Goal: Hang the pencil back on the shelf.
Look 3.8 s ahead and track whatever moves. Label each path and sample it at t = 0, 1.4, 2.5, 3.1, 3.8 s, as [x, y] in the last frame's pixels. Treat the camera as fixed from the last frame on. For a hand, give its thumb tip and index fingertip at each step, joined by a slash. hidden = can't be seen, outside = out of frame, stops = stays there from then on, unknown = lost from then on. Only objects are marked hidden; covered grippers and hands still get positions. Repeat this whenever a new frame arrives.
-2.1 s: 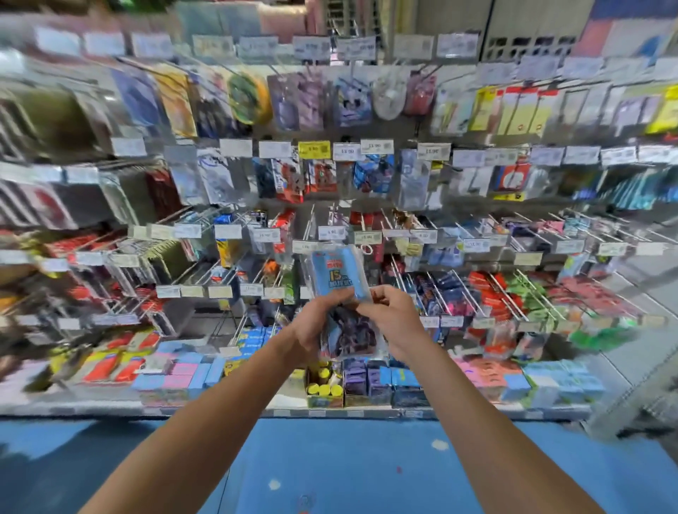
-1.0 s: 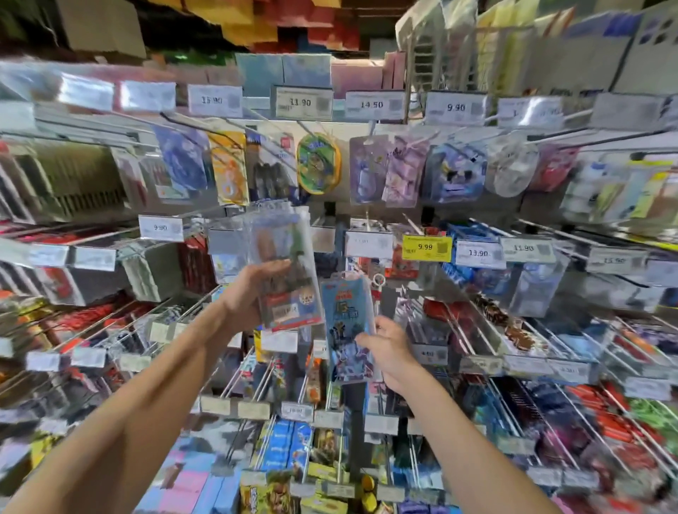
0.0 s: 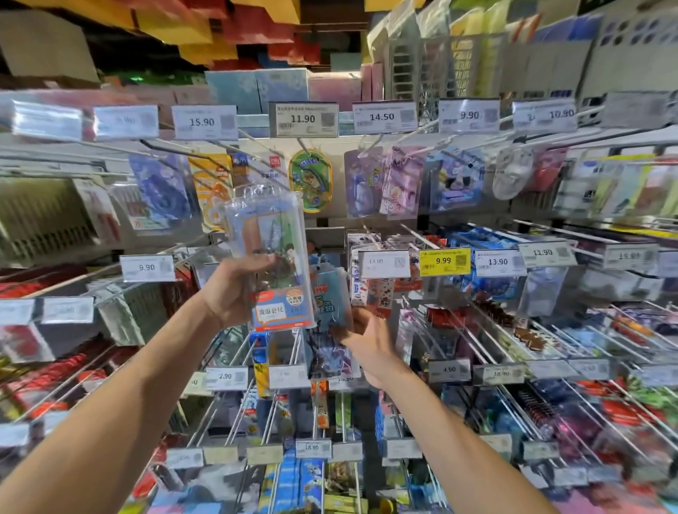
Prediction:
clear stationery pack with blue and red label: [274, 264] [286, 277] [311, 274] [333, 277] [337, 326]
clear stationery pack with blue and red label: hidden hidden [265, 259] [279, 266] [280, 263]
left hand: [278, 271]/[288, 270] [296, 268]/[311, 273] [281, 247]/[307, 263] [284, 251]/[303, 261] [265, 238]/[275, 250]
right hand: [327, 331]/[338, 317] [292, 295]/[315, 289] [308, 289]/[329, 282] [338, 297]/[346, 298] [345, 336]/[347, 334]

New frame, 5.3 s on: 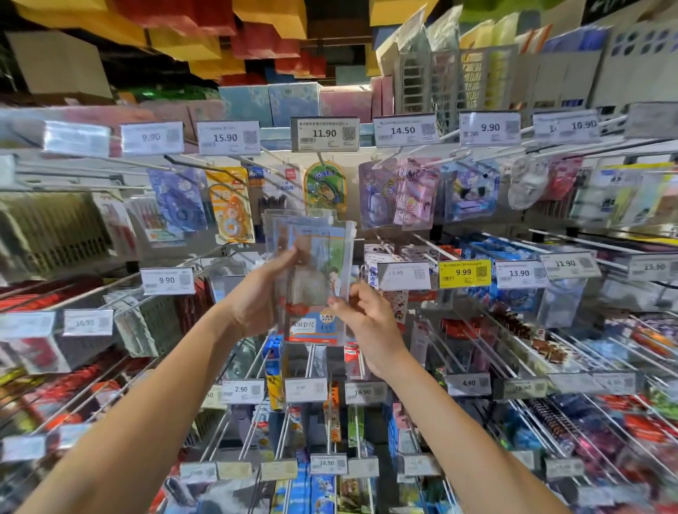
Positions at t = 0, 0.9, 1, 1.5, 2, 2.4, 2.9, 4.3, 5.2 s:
clear stationery pack with blue and red label: [318, 283] [348, 331] [347, 328] [347, 329] [348, 332] [347, 336] [348, 332] [346, 333] [341, 307]
clear stationery pack with blue and red label: [279, 265] [288, 273] [289, 273] [292, 274] [295, 276] [292, 275] [294, 276] [295, 277] [302, 281]
left hand: [302, 251]/[317, 263] [283, 244]/[311, 250] [285, 243]/[311, 250] [285, 244]/[309, 247] [286, 245]/[316, 253] [285, 243]/[311, 248] [287, 245]/[308, 251] [286, 244]/[305, 250] [291, 247]/[306, 249]
right hand: [331, 299]/[350, 313] [364, 349]/[370, 337] [365, 342]/[371, 334] [360, 345]/[369, 342] [359, 350]/[365, 344] [361, 363]/[364, 352] [360, 350]/[367, 347] [362, 338]/[365, 348] [352, 305]/[356, 320]

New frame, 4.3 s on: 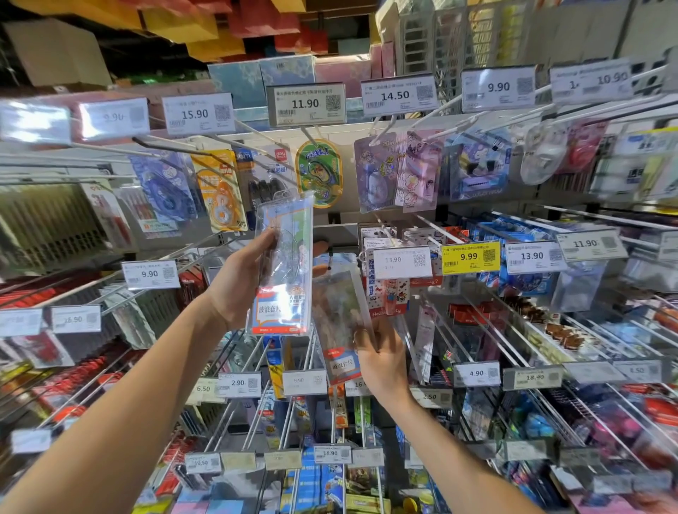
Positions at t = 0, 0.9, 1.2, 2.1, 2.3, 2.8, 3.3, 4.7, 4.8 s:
clear stationery pack with blue and red label: [343, 323] [339, 296] [344, 288] hidden hidden hidden hidden hidden hidden
clear stationery pack with blue and red label: [284, 267] [290, 271] [298, 280] [337, 326] [338, 325] [341, 321] [344, 319] [326, 292] [326, 292]
left hand: [273, 231]/[296, 237] [276, 234]/[296, 235] [304, 254]/[305, 271] [266, 226]/[314, 240] [267, 225]/[313, 241] [269, 226]/[314, 240] [276, 230]/[315, 242] [382, 435]/[396, 402] [422, 482]/[439, 450]
right hand: [360, 328]/[364, 340] [350, 294]/[356, 308] [351, 288]/[346, 308] [347, 329]/[347, 326] [348, 326]/[350, 317] [352, 325]/[355, 312] [353, 328]/[356, 332] [438, 464]/[449, 446] outside

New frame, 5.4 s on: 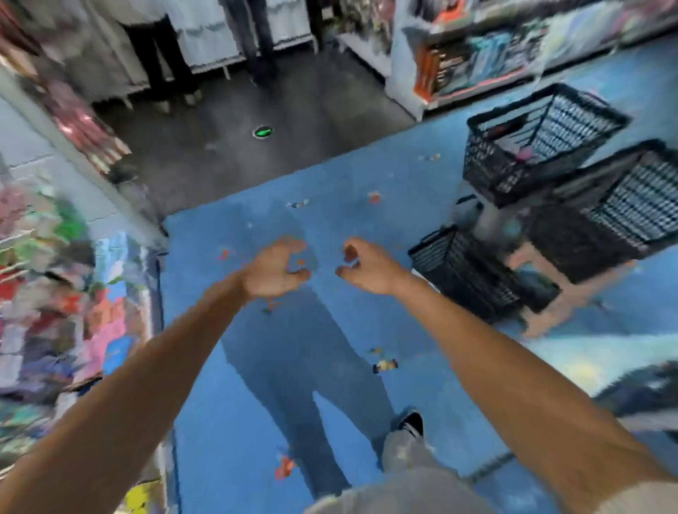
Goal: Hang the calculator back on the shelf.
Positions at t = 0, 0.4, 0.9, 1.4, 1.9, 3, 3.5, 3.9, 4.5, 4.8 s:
calculator in red-topped box: hidden hidden [515, 144] [515, 144] [517, 136] [503, 166] [526, 136] [507, 133] [358, 169] [283, 226]
left hand: [307, 272]/[298, 253] [477, 203]/[477, 179] [513, 124]/[518, 115] [535, 94]/[545, 87] [524, 116]/[537, 110] [510, 145]/[511, 149] [539, 113]/[533, 116] [517, 105]/[509, 119] [350, 137]/[352, 156] [256, 197]/[272, 210]
right hand: [340, 272]/[345, 261] [513, 210]/[520, 208] [546, 129]/[556, 133] [568, 103]/[574, 114] [529, 132]/[536, 136] [513, 154]/[519, 156] [543, 120]/[544, 125] [525, 107]/[526, 120] [361, 140]/[362, 152] [275, 184]/[293, 209]

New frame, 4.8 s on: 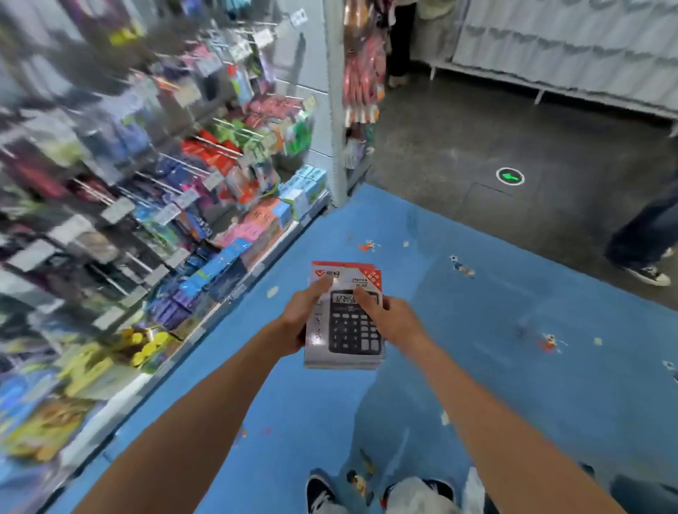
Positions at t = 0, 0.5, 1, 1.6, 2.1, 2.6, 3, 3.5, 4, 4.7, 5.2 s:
calculator in red-topped box: [344, 316] [54, 314] outside outside outside outside [130, 53] [207, 46] [243, 38] [261, 17] [255, 14]
calculator in pink-topped box: hidden hidden hidden hidden outside outside [70, 74] [165, 58] [219, 73] [241, 55] [231, 67]
left hand: [332, 278]/[346, 296] [55, 294]/[79, 286] outside outside outside outside [53, 52]/[58, 66] [163, 43]/[165, 36] [225, 53]/[220, 51] [238, 48]/[232, 30] [243, 71]/[228, 30]
right hand: [356, 287]/[361, 317] [67, 297]/[80, 284] outside outside outside outside [155, 82]/[168, 83] [230, 83]/[234, 79] [264, 83]/[266, 79] [267, 77]/[265, 76] [255, 79]/[254, 80]

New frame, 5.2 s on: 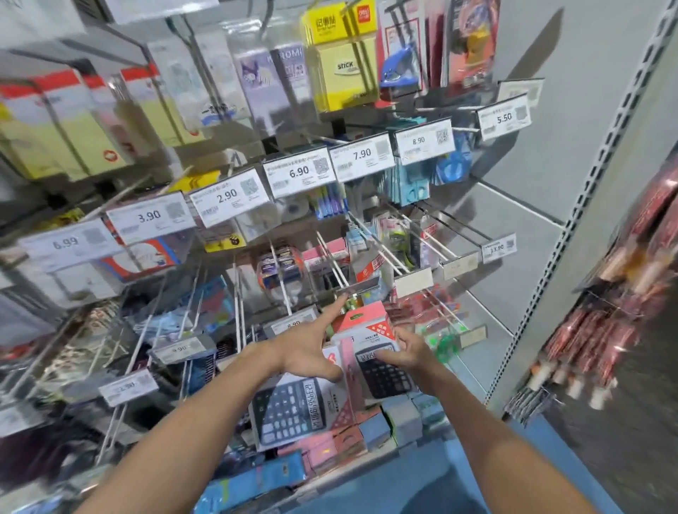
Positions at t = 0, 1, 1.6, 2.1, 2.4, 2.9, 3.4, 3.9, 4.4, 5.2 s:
calculator in red-topped box: [376, 353] [366, 342] [345, 304] [345, 304] [345, 304] [345, 304] [345, 304] [345, 304] [345, 304] hidden
calculator in pink-topped box: [302, 401] [310, 401] [343, 387] [371, 354] [368, 350] [364, 336] [355, 320] [356, 325] [356, 325] hidden
left hand: [340, 375]/[350, 292] [343, 374]/[348, 294] [349, 368]/[345, 296] [345, 357]/[348, 297] [328, 352]/[345, 297] [325, 356]/[346, 296] [328, 364]/[340, 312] [342, 380]/[335, 325] [307, 430]/[300, 377] outside
right hand: [374, 354]/[377, 343] [361, 333]/[362, 326] [371, 340]/[360, 347] [370, 357]/[370, 340] [365, 348]/[367, 328] [361, 336]/[364, 321] [359, 332]/[363, 319] [369, 357]/[383, 337] [337, 391]/[353, 393] outside

